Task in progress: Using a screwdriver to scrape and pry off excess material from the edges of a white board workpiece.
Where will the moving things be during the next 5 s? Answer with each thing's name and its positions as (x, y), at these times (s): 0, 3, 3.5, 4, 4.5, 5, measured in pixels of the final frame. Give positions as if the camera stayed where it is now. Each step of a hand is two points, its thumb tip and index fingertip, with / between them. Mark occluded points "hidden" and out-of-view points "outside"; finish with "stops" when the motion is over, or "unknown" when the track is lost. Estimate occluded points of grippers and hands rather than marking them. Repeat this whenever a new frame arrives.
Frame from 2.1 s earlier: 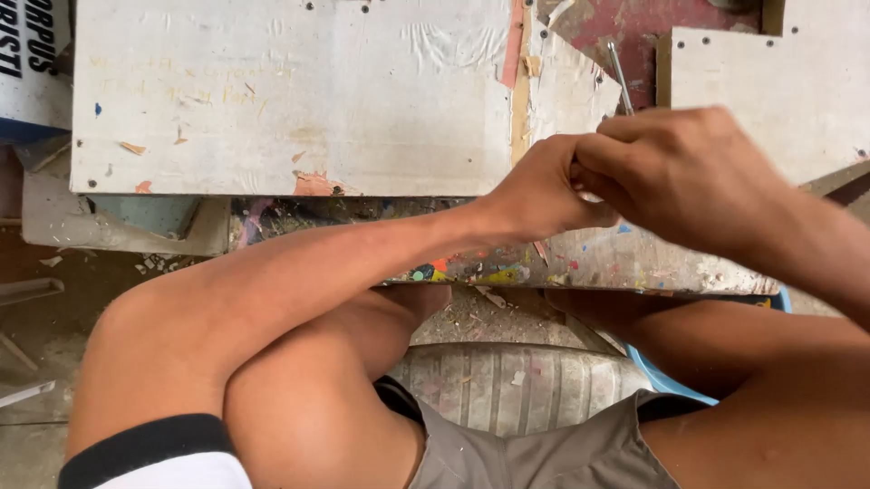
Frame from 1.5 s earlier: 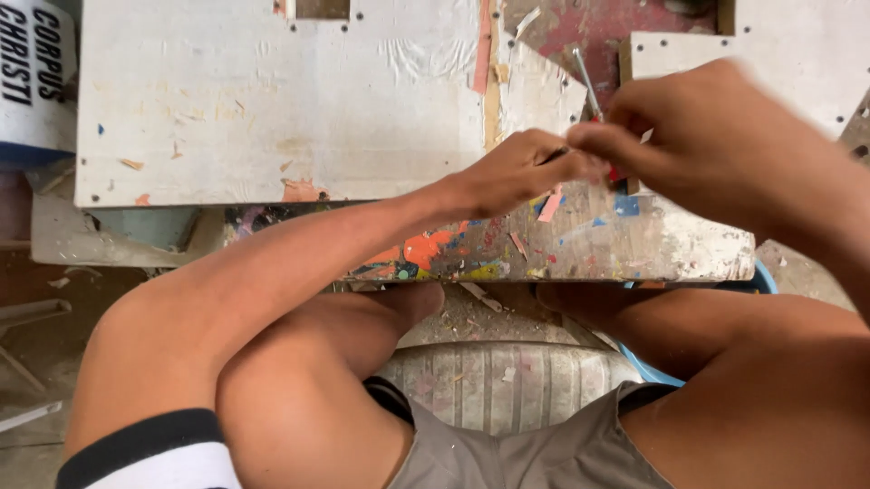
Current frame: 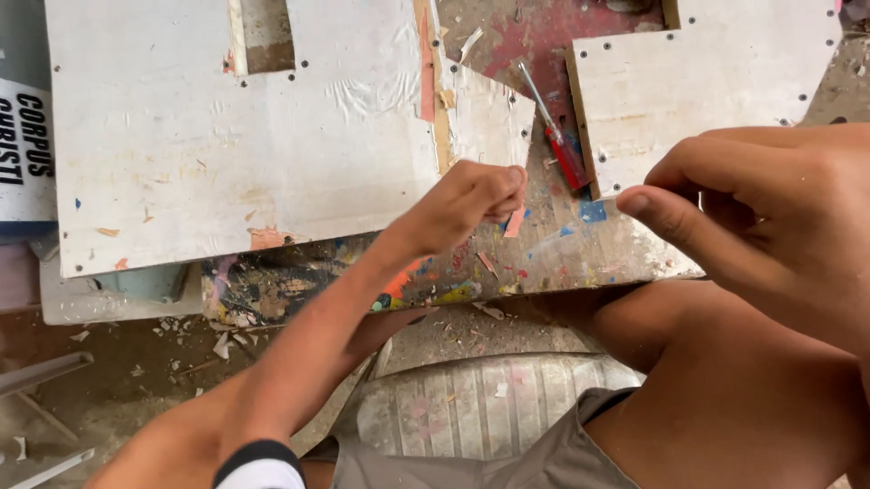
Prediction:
black drill bit: hidden hidden (433, 157) (397, 184) (428, 208) (446, 222)
left hand: (516, 177)/(485, 211) (485, 163)/(480, 210) (439, 131)/(424, 181) (336, 167)/(366, 199) (468, 250)/(475, 228) (462, 229)/(465, 224)

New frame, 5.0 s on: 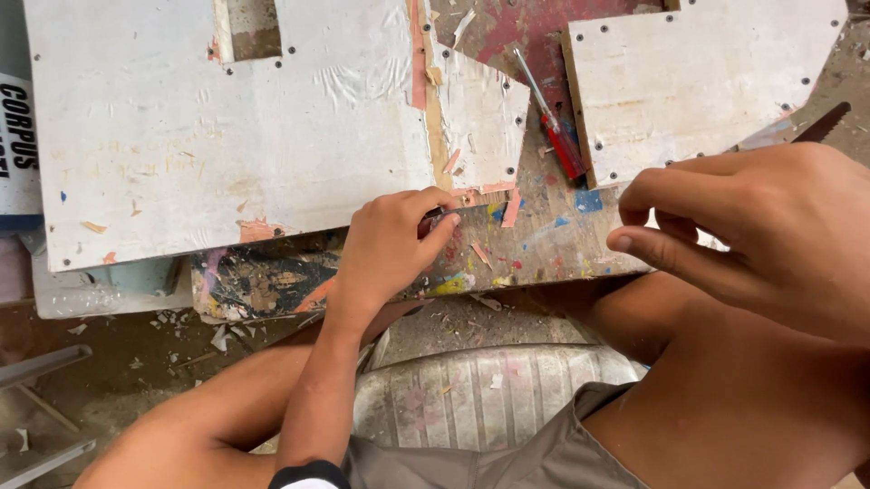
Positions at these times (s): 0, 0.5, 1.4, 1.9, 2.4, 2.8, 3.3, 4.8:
red-handled screwdriver: (551, 121) (551, 121) (551, 121) (551, 121) (551, 121) (551, 121) (549, 122) (504, 165)
black drill bit: (435, 213) (521, 226) (569, 223) stops
left hand: (451, 220)/(455, 215) (516, 243)/(536, 208) (521, 79)/(514, 97) (465, 193)/(475, 197) (458, 200)/(478, 206) (450, 202)/(467, 213) (472, 210)/(468, 207) (465, 202)/(461, 196)
right hand: (621, 241)/(642, 235) (644, 218)/(663, 215) (673, 206)/(693, 201) (648, 204)/(674, 202) (649, 206)/(675, 207) (650, 217)/(667, 209) (570, 153)/(597, 152) (543, 156)/(521, 130)

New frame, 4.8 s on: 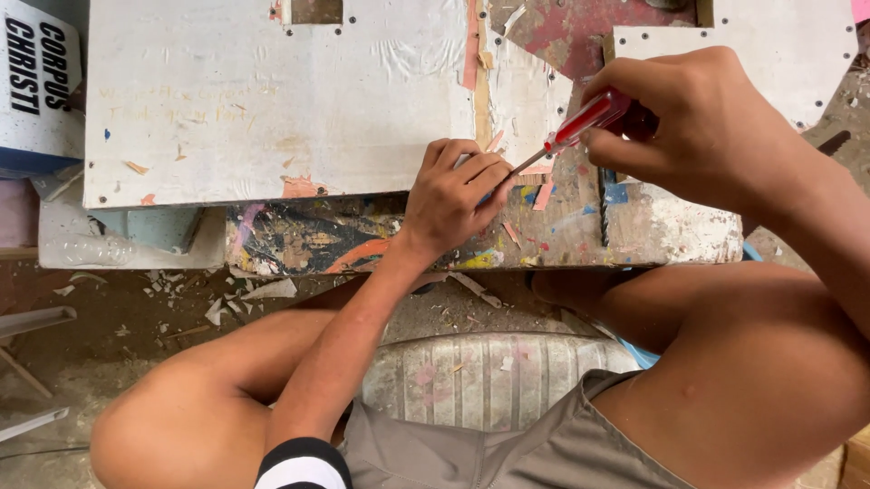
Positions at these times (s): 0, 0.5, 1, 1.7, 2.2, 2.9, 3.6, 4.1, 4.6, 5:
red-handled screwdriver: (564, 137) (555, 131) (547, 146) (557, 150) (556, 153) (557, 144) (555, 170) (551, 150) (546, 147) (551, 164)
left hand: (512, 176)/(508, 171) (509, 177)/(510, 168) (513, 181)/(509, 168) (508, 175)/(523, 162) (510, 175)/(529, 166) (508, 177)/(522, 167) (512, 181)/(525, 173) (510, 178)/(526, 166) (508, 176)/(522, 170) (509, 180)/(528, 174)
right hand: (603, 131)/(585, 105) (588, 144)/(584, 99) (576, 143)/(626, 136) (570, 114)/(637, 139) (566, 123)/(637, 147) (586, 158)/(584, 114) (589, 182)/(561, 162) (580, 178)/(562, 114) (549, 170)/(587, 130) (566, 133)/(636, 162)

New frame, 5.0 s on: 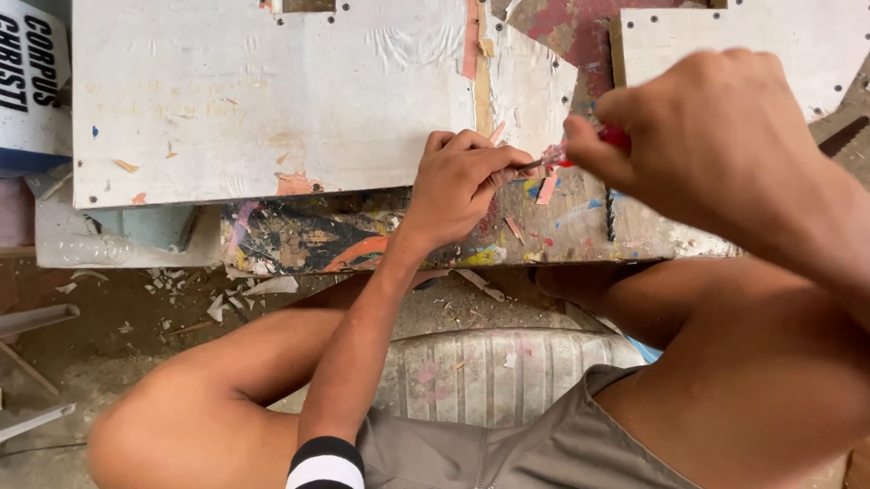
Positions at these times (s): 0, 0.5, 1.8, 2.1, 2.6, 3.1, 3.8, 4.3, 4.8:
red-handled screwdriver: (559, 155) (559, 157) (557, 153) (554, 145) (563, 131) (556, 133) (569, 132) (554, 142) (552, 142)
right hand: (573, 122)/(648, 151) (576, 123)/(665, 158) (564, 145)/(639, 148) (537, 168)/(584, 101) (572, 168)/(602, 107) (555, 163)/(597, 112) (576, 97)/(637, 97) (560, 122)/(634, 117) (566, 115)/(618, 115)

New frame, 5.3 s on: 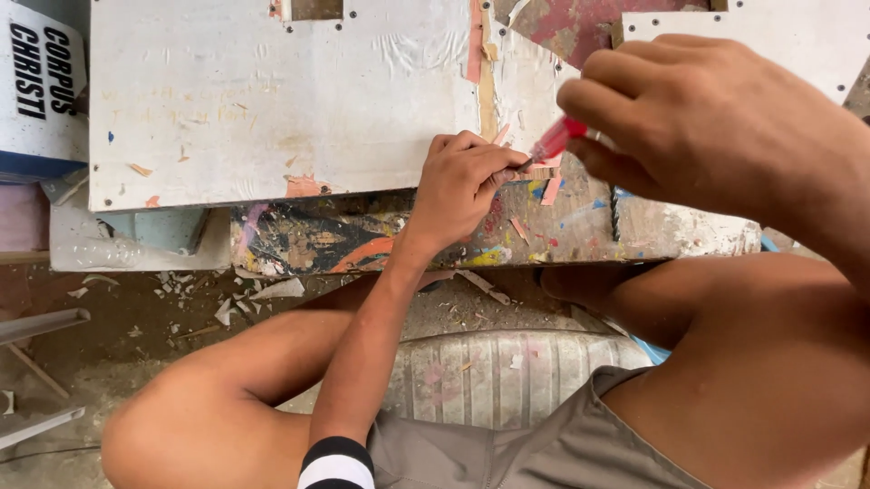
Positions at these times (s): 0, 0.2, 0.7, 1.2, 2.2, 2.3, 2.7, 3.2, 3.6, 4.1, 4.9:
red-handled screwdriver: (553, 141) (553, 144) (556, 136) (544, 149) (557, 139) (556, 140) (553, 142) (551, 138) (552, 114) (565, 122) (560, 120)
left hand: (504, 171)/(526, 163) (502, 167)/(529, 163) (501, 169)/(523, 163) (523, 173)/(528, 163) (500, 165)/(527, 157) (500, 166)/(530, 156) (504, 171)/(527, 157) (507, 170)/(526, 158) (511, 168)/(520, 163) (504, 168)/(525, 157) (512, 163)/(524, 152)
right hand: (573, 140)/(600, 124) (578, 99)/(639, 122) (564, 129)/(625, 115) (577, 125)/(609, 139) (579, 142)/(601, 117) (559, 125)/(626, 111) (555, 148)/(599, 138) (572, 120)/(606, 123) (523, 148)/(607, 94) (541, 121)/(627, 118) (584, 113)/(610, 89)

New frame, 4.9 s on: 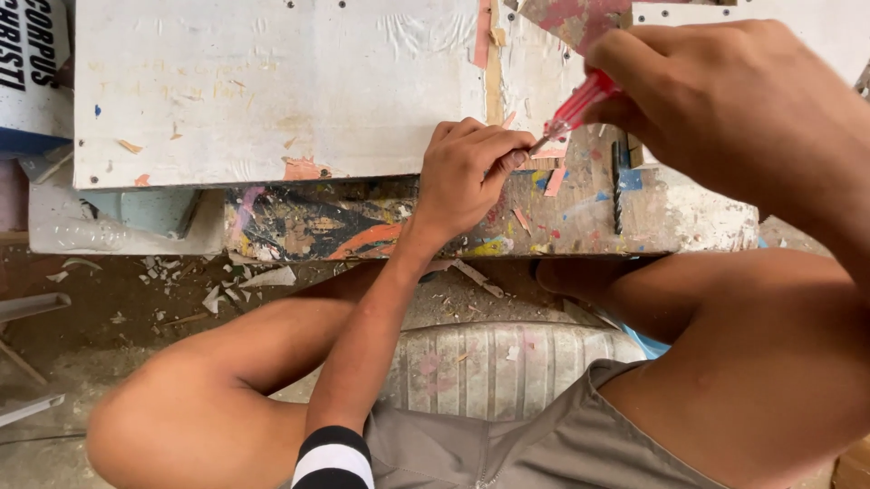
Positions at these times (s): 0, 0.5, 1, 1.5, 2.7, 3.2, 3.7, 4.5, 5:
red-handled screwdriver: (574, 110) (555, 128) (592, 117) (583, 91) (616, 118) (606, 80) (610, 72) (615, 59) hidden
left hand: (519, 154)/(532, 142) (561, 154)/(561, 77) (626, 71)/(595, 135) (591, 51)/(584, 115) (666, 70)/(623, 148) (596, 55)/(620, 103) (615, 54)/(614, 88) (607, 40)/(610, 100) (589, 50)/(605, 94)
right hand: (599, 103)/(626, 79) (560, 80)/(637, 105) (674, 8)/(713, 59) (675, 2)/(727, 50) (675, 21)/(726, 61) (675, 32)/(726, 65) (677, 31)/(728, 60) (665, 27)/(731, 67) (674, 26)/(729, 63)

